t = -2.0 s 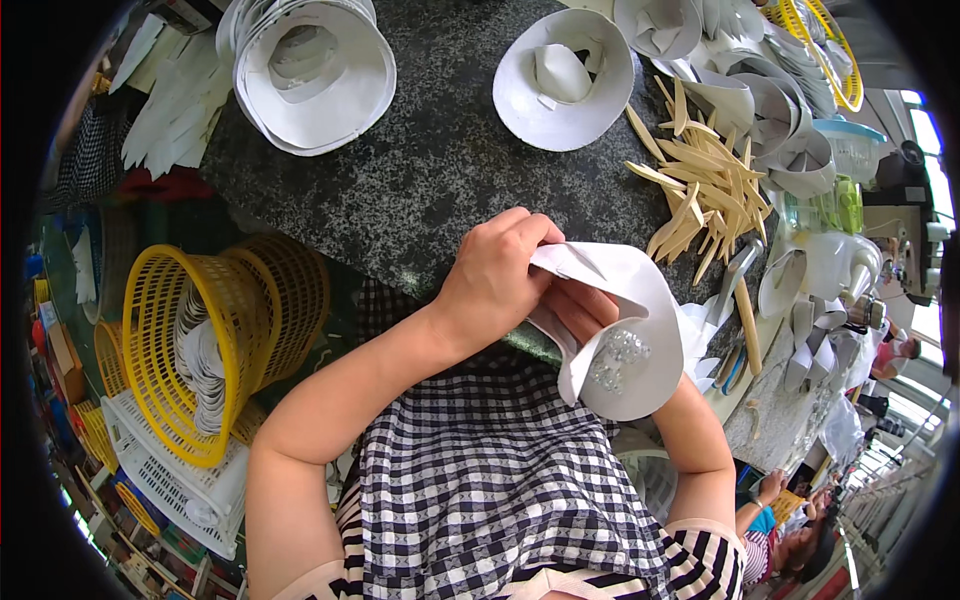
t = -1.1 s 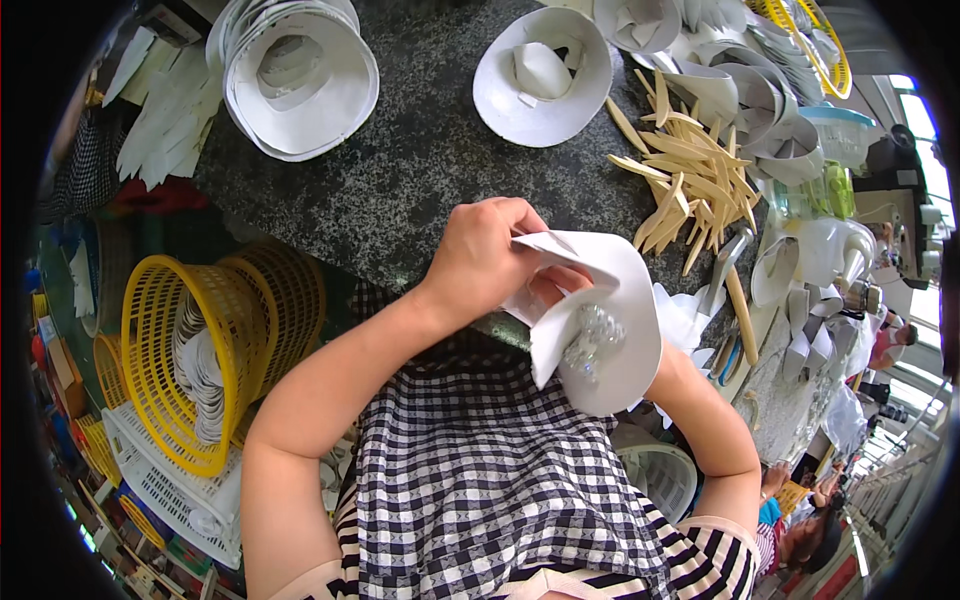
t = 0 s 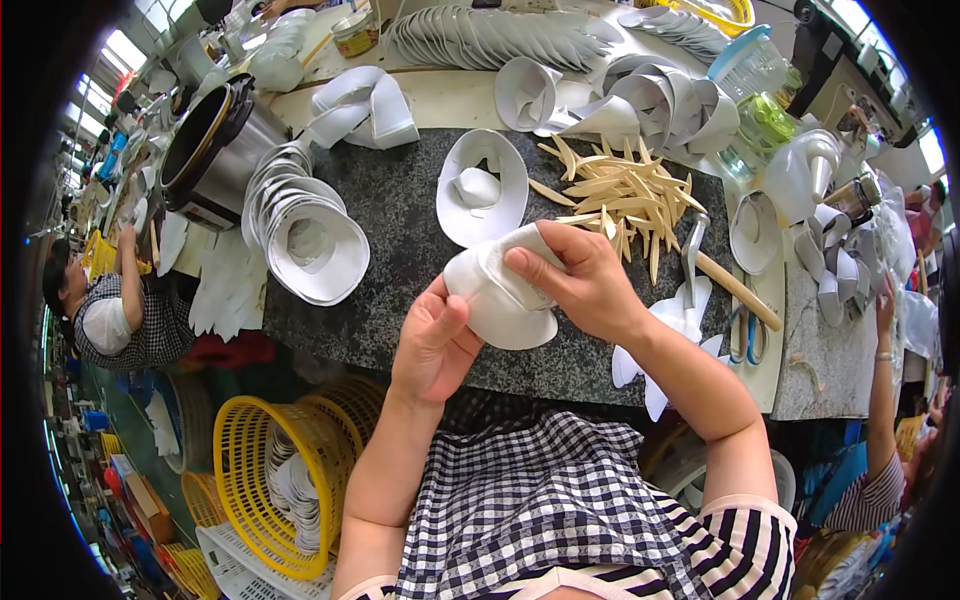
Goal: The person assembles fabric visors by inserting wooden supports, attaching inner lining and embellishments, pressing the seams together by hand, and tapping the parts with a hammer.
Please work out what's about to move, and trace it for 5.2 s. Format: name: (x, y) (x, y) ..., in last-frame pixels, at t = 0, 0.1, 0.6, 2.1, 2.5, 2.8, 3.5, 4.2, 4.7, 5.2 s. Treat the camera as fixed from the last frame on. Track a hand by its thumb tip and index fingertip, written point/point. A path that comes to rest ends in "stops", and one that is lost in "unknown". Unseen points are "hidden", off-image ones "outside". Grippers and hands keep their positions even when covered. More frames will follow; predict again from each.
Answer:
white fabric piece with beaded bow: (502, 288) (500, 278) (486, 277) (478, 262) (482, 263) (485, 270) (484, 211) (560, 309) (552, 324) (572, 367)
left hand: (459, 298)/(478, 257) (464, 295)/(480, 259) (455, 315)/(453, 250) (446, 315)/(441, 268) (450, 318)/(449, 265) (467, 317)/(460, 262) (478, 317)/(465, 256) (505, 310)/(501, 274) (483, 323)/(490, 279) (511, 316)/(515, 298)
right hand: (507, 267)/(511, 256) (506, 258)/(508, 254) (492, 261)/(501, 263) (502, 324)/(494, 296) (511, 269)/(499, 242) (498, 258)/(506, 266) (525, 331)/(505, 314) (539, 342)/(524, 310) (607, 303)/(593, 271) (542, 311)/(542, 296)

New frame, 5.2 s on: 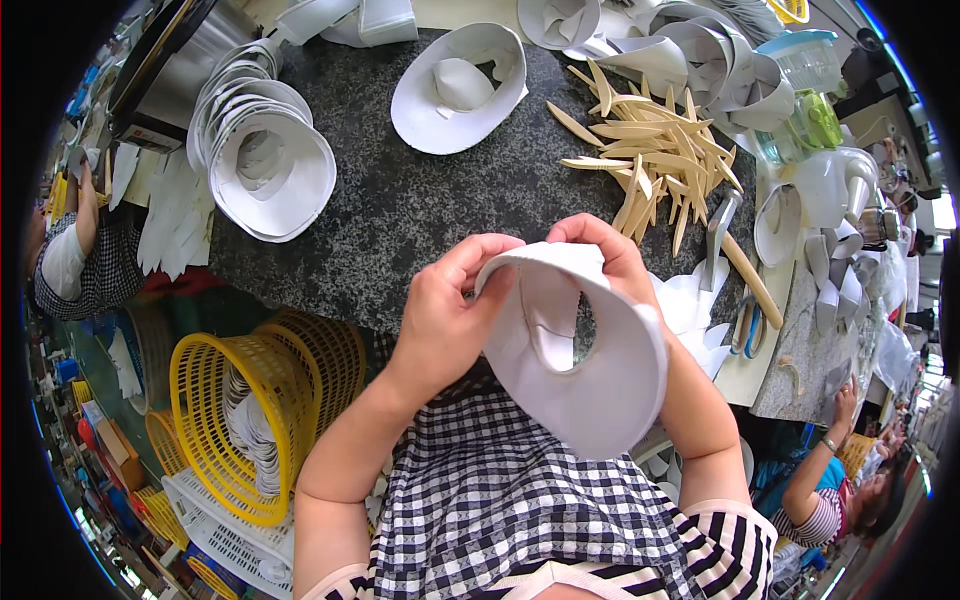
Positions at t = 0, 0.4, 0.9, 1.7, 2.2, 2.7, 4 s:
white fabric piece with beaded bow: (576, 342) (592, 303) (598, 286) (415, 367) (425, 380) (412, 334) (446, 231)
left hand: (509, 271)/(515, 248) (517, 275)/(526, 258) (515, 282)/(523, 257) (453, 299)/(449, 297) (478, 319)/(474, 295) (425, 274)/(409, 257) (353, 230)/(401, 198)
right hand: (548, 270)/(548, 249) (544, 245)/(541, 243) (535, 241)/(524, 252) (497, 330)/(498, 307) (498, 314)/(512, 300) (474, 336)/(466, 285) (425, 252)/(418, 237)

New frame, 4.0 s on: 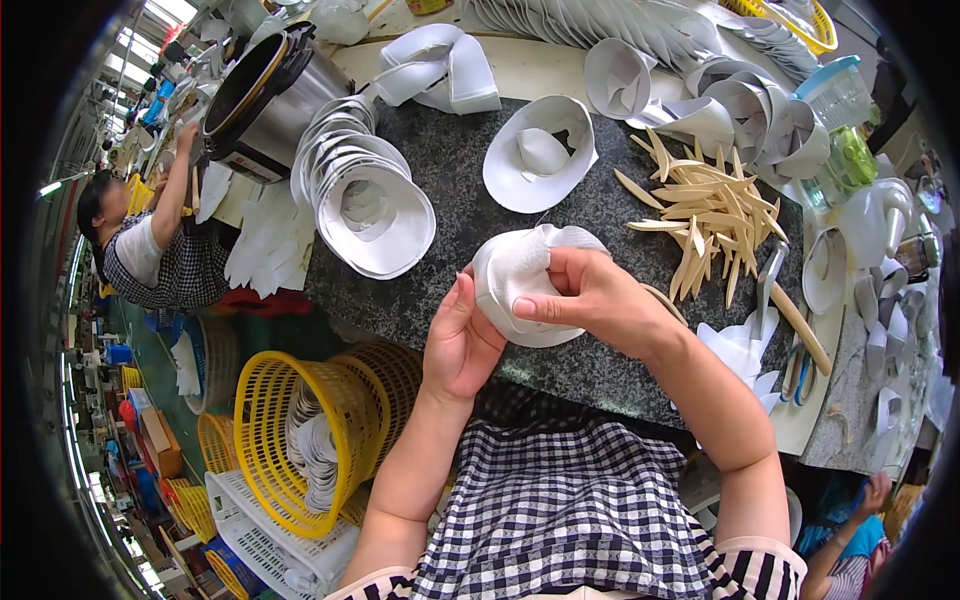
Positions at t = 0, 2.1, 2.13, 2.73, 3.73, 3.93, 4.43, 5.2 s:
white fabric piece with beaded bow: (533, 282) (545, 299) (547, 296) (562, 307) (557, 297) (558, 286) (560, 286) (552, 304)
left hand: (452, 274)/(494, 251) (497, 299)/(493, 269) (502, 301)/(497, 269) (509, 296)/(512, 275) (498, 300)/(501, 264) (491, 285)/(506, 249) (513, 300)/(512, 260) (503, 292)/(505, 259)
right hand: (515, 297)/(508, 285) (517, 293)/(514, 283) (522, 289)/(519, 281) (527, 301)/(519, 295) (512, 297)/(516, 288) (530, 274)/(525, 267) (527, 289)/(524, 273) (521, 303)/(513, 291)

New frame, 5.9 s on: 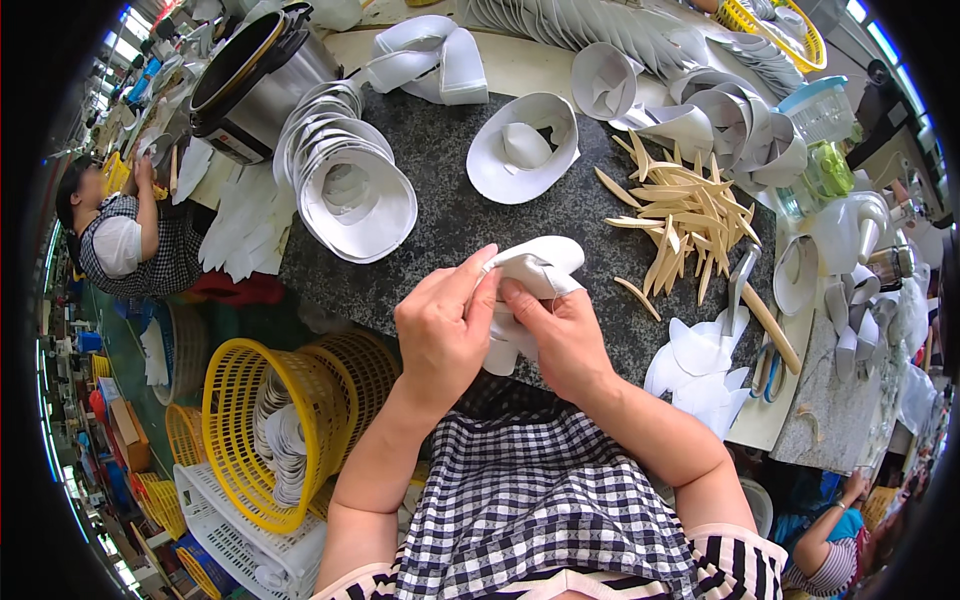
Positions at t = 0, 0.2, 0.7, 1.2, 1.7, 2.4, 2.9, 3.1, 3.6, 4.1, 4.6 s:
white fabric piece with beaded bow: (530, 288) (534, 269) (533, 274) (552, 269) (555, 278) (550, 277) (547, 279) (543, 285) (533, 323) (485, 342) (493, 359)
left hand: (496, 277)/(485, 247) (557, 339)/(492, 232) (562, 342)/(481, 245) (511, 293)/(499, 238) (506, 281)/(506, 239) (500, 296)/(500, 250) (494, 280)/(495, 246) (492, 269)/(503, 230) (501, 294)/(512, 239) (506, 314)/(520, 269) (525, 280)/(551, 280)
right hand: (510, 281)/(495, 271) (516, 263)/(498, 259) (512, 275)/(500, 274) (518, 277)/(516, 257) (520, 280)/(516, 263) (505, 289)/(511, 273) (495, 294)/(499, 273) (530, 273)/(518, 259) (561, 252)/(537, 262) (634, 279)/(619, 252) (563, 256)/(560, 237)

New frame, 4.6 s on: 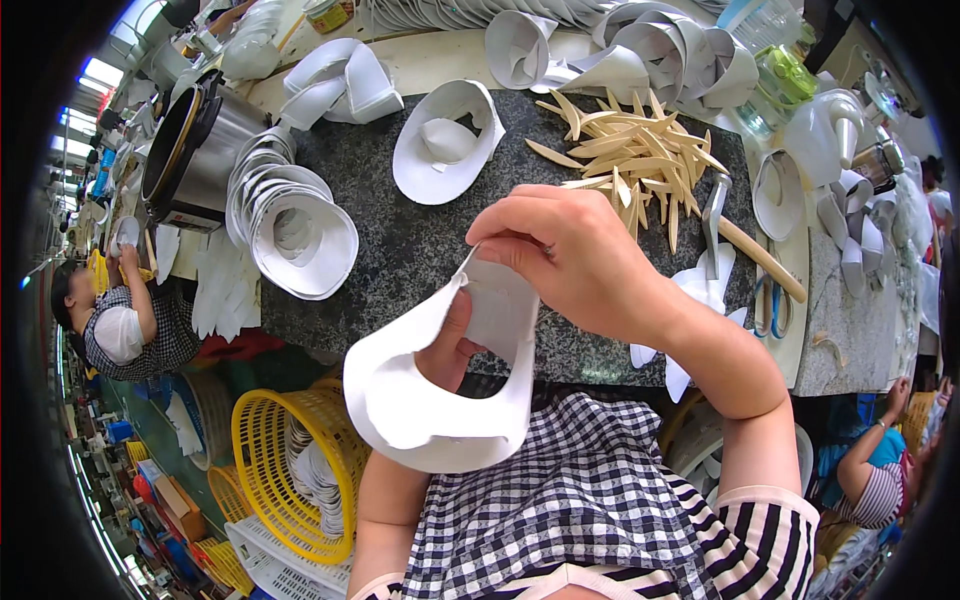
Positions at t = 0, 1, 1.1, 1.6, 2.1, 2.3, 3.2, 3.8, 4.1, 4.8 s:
white fabric piece with beaded bow: (446, 367) (445, 371) (427, 352) (561, 295) (598, 306) (606, 304) (606, 292) (612, 315) (603, 329) (616, 352)
curved wooden support strip: (605, 261) (605, 261) (601, 256) (571, 289) (542, 319) (536, 326) (531, 312) (540, 329) (536, 339) hidden
left hand: (458, 282)/(498, 270) (484, 333)/(487, 303) (468, 312)/(474, 297) (499, 307)/(515, 284) (499, 324)/(522, 293) (506, 326)/(527, 294) (522, 315)/(529, 286) (521, 326)/(530, 286) (511, 338)/(527, 288) (532, 331)/(537, 300)
right hand: (487, 248)/(480, 230) (552, 250)/(554, 225) (587, 254)/(593, 234) (557, 270)/(541, 256) (563, 310)/(545, 281) (564, 330)/(539, 291) (542, 306)/(536, 290) (561, 331)/(542, 296) (566, 328)/(546, 298) (565, 360)/(542, 334)

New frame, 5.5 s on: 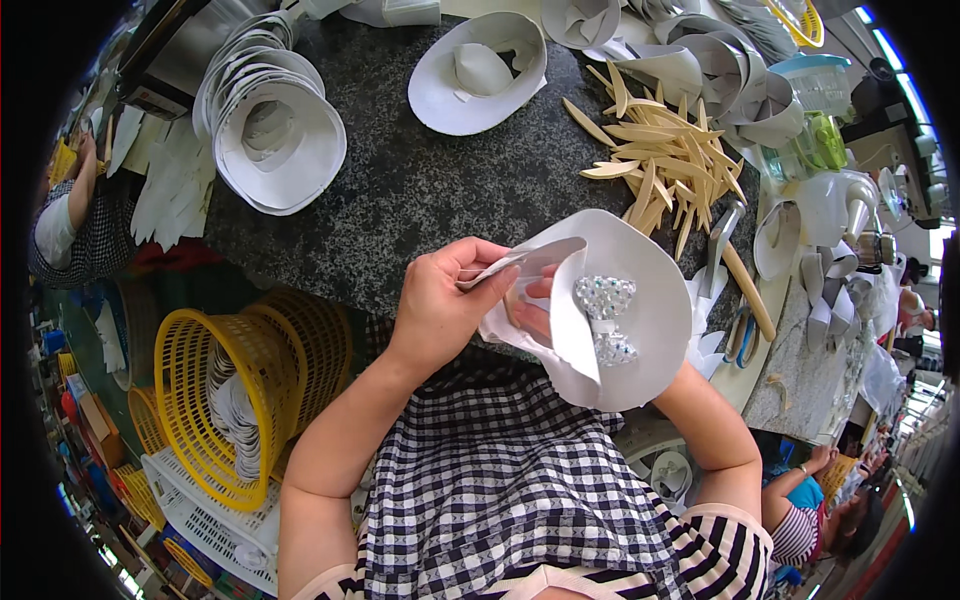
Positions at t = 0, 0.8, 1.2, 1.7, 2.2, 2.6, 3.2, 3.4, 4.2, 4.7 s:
white fabric piece with beaded bow: (594, 309) (595, 299) (576, 185) (528, 186) (521, 200) (511, 164) (500, 180) (513, 186) (491, 181) (487, 194)
left hand: (514, 274)/(513, 262) (514, 261)/(512, 248) (456, 247)/(523, 182) (474, 217)/(503, 160) (485, 240)/(496, 169) (443, 215)/(461, 156) (457, 237)/(459, 175) (447, 243)/(465, 178) (484, 271)/(481, 211) (469, 250)/(455, 194)
right hand: (552, 358)/(530, 301) (556, 337)/(538, 302) (595, 269)/(558, 235) (568, 182)/(557, 163) (525, 181)/(524, 177) (522, 258)/(550, 207) (514, 254)/(525, 242) (523, 265)/(530, 243) (522, 275)/(535, 240) (531, 290)/(536, 261)

